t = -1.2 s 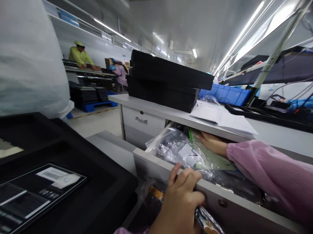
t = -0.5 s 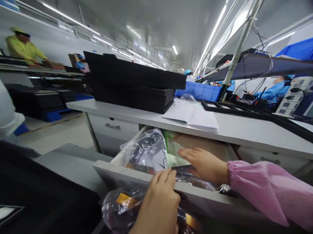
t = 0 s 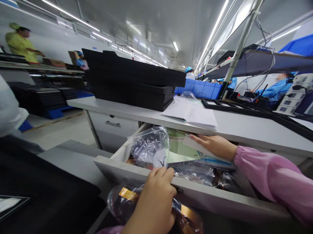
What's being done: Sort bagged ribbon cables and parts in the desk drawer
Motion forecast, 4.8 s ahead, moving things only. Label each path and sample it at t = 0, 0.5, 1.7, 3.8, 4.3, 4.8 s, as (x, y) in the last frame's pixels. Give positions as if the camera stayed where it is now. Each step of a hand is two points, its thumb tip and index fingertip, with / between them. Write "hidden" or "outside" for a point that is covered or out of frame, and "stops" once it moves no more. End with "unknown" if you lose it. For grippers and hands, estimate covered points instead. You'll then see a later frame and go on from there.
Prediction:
clear bag of orange ribbon cables: (137, 205) (138, 207) (139, 209) (173, 212) (177, 216) (181, 221)
stack of green folders and papers: (191, 150) (188, 147) (191, 144) (192, 141) (191, 142) (188, 154)
left hand: (166, 208)/(174, 208) (169, 206)/(174, 210) (169, 206)/(174, 208) (164, 201)/(172, 203) unknown
right hand: (208, 143)/(190, 137) (188, 160)/(184, 145) (196, 161)/(187, 151) (228, 147)/(220, 142) (228, 147)/(221, 143) (226, 168)/(215, 160)

